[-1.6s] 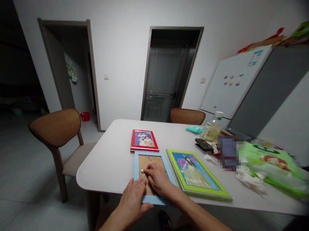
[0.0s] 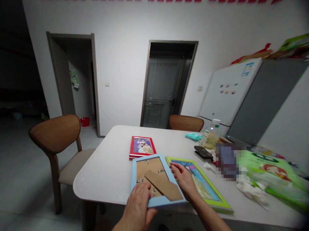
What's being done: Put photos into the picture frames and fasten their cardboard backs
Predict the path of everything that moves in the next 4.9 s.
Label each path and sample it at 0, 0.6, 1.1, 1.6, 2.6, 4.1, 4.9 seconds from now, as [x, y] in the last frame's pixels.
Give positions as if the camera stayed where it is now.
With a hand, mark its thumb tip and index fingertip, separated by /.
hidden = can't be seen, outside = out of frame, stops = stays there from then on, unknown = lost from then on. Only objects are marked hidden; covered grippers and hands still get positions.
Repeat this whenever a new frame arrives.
light blue picture frame: [155, 180] [187, 170] [190, 176] [194, 177] stops
large red picture frame: [142, 146] [142, 146] [142, 146] [143, 148] [152, 183] [146, 185] [147, 186]
large brown cardboard frame back: hidden hidden hidden hidden [152, 183] [146, 184] [147, 185]
left hand: [154, 212]/[156, 195] [178, 184]/[167, 162] [172, 190]/[169, 174] [142, 171]/[139, 168] [159, 210]/[164, 202] [144, 223]/[142, 206] [143, 224]/[143, 204]
right hand: [169, 166]/[166, 165] [198, 169]/[198, 162] [197, 167]/[196, 162] [145, 160]/[143, 158] [168, 172]/[166, 164] [152, 203]/[146, 202] [136, 174]/[136, 176]

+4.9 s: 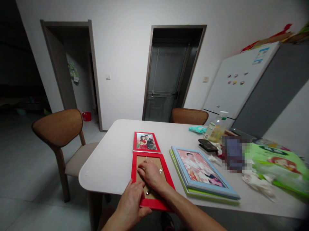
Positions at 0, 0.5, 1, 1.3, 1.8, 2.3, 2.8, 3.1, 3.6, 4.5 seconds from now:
large brown cardboard frame back: [152, 178] [153, 180] [153, 178] [152, 176] [123, 171] [117, 173] stops
purple wedding photo with cream reverse: hidden hidden hidden hidden [153, 178] [154, 175] [135, 166] [130, 174] [131, 174] [137, 159]
left hand: [148, 214]/[148, 196] [148, 215]/[147, 192] [147, 210]/[146, 187] [143, 187]/[139, 171] [114, 174]/[113, 166] [120, 177]/[120, 165] [132, 172]/[132, 160] [118, 180]/[117, 171] [120, 184]/[119, 175] [133, 167]/[133, 158]
right hand: [140, 167]/[140, 169] [147, 164]/[145, 161] [157, 183]/[152, 171] [157, 180]/[153, 171] [165, 174]/[164, 164] [169, 170]/[169, 157] [168, 168]/[168, 156] [168, 170]/[166, 161] [166, 171]/[164, 164] [150, 159]/[148, 153]

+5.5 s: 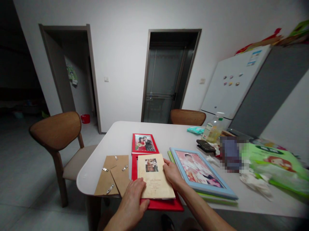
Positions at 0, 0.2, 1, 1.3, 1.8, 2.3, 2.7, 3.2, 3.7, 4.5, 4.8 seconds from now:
large brown cardboard frame back: [114, 175] [114, 175] [114, 175] [114, 175] [113, 171] [153, 179] [151, 178] [151, 178] [151, 179] stops
left hand: [143, 201]/[146, 184] [144, 202]/[146, 184] [106, 202]/[109, 180] [102, 194]/[106, 180] [108, 191]/[108, 173] [146, 203]/[147, 182] [142, 193]/[147, 187] [148, 211]/[145, 188] [148, 212]/[145, 192] [146, 212]/[144, 188] [145, 212]/[143, 185]
right hand: [162, 166]/[157, 158] [161, 167]/[155, 159] [154, 169]/[152, 163] [111, 198]/[117, 183] [122, 187]/[119, 166] [170, 191]/[161, 179] [162, 193]/[155, 183] [161, 174]/[159, 175] [157, 193]/[150, 193] [141, 173]/[138, 176] [144, 171]/[139, 168]

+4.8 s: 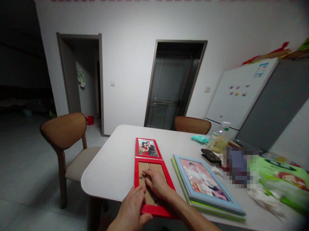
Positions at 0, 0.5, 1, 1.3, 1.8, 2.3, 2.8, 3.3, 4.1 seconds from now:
large red picture frame: [154, 186] [154, 186] [154, 187] [153, 180] [142, 173] [177, 164] [205, 179] stops
large brown cardboard frame back: [154, 185] [153, 185] [154, 186] [153, 178] [143, 171] hidden hidden hidden hidden
purple wedding photo with cream reverse: hidden hidden hidden hidden hidden [178, 163] [205, 178] stops
left hand: [147, 219]/[146, 191] [147, 218]/[146, 191] [153, 219]/[158, 204] [152, 203]/[161, 194] [149, 186]/[157, 172] [171, 172]/[158, 153] [197, 193]/[190, 177] [155, 167]/[151, 155] [144, 168]/[146, 157]
right hand: [148, 177]/[143, 173] [150, 163]/[151, 165] [164, 169]/[162, 170] [176, 171]/[173, 169] [168, 169]/[167, 164] [187, 169]/[183, 167] [216, 178]/[214, 177] [162, 178]/[157, 168] [162, 175]/[160, 166]

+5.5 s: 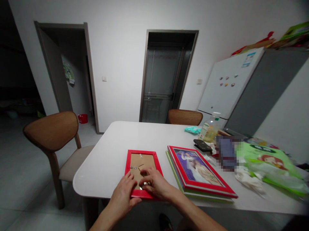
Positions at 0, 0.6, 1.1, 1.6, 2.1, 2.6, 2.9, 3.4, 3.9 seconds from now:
small brown cardboard frame back: [144, 171] [145, 172] [145, 173] [144, 172] [144, 172] [145, 171] [144, 167] [116, 168] [106, 173]
left hand: [137, 200]/[137, 184] [135, 199]/[136, 183] [136, 200]/[136, 188] [137, 199]/[139, 184] [138, 199]/[137, 188] [138, 197]/[138, 181] [136, 183]/[132, 167] [106, 169]/[107, 163] [115, 174]/[115, 164]
right hand: [143, 187]/[139, 186] [157, 168]/[153, 169] [156, 168]/[152, 169] [132, 166]/[133, 169] [140, 159]/[138, 158] [146, 174]/[145, 166] [147, 169]/[144, 162] [155, 167]/[154, 160] [160, 164]/[160, 153]

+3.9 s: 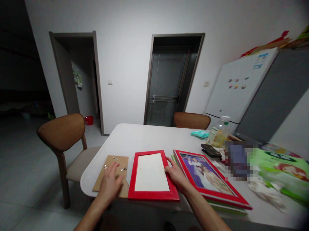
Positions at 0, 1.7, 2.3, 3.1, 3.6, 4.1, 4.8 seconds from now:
small brown cardboard frame back: [113, 174] [111, 174] [111, 174] [111, 174] [111, 174] [111, 176] [151, 175]
photo of couple in red and black with white reverse: [152, 173] [129, 172] [147, 171] [151, 173] [151, 176] [151, 176] hidden
left hand: [121, 176]/[121, 166] [130, 191]/[134, 175] [136, 172]/[133, 163] [141, 191]/[145, 181] [125, 196]/[127, 180] [103, 195]/[106, 181] [147, 194]/[148, 184]

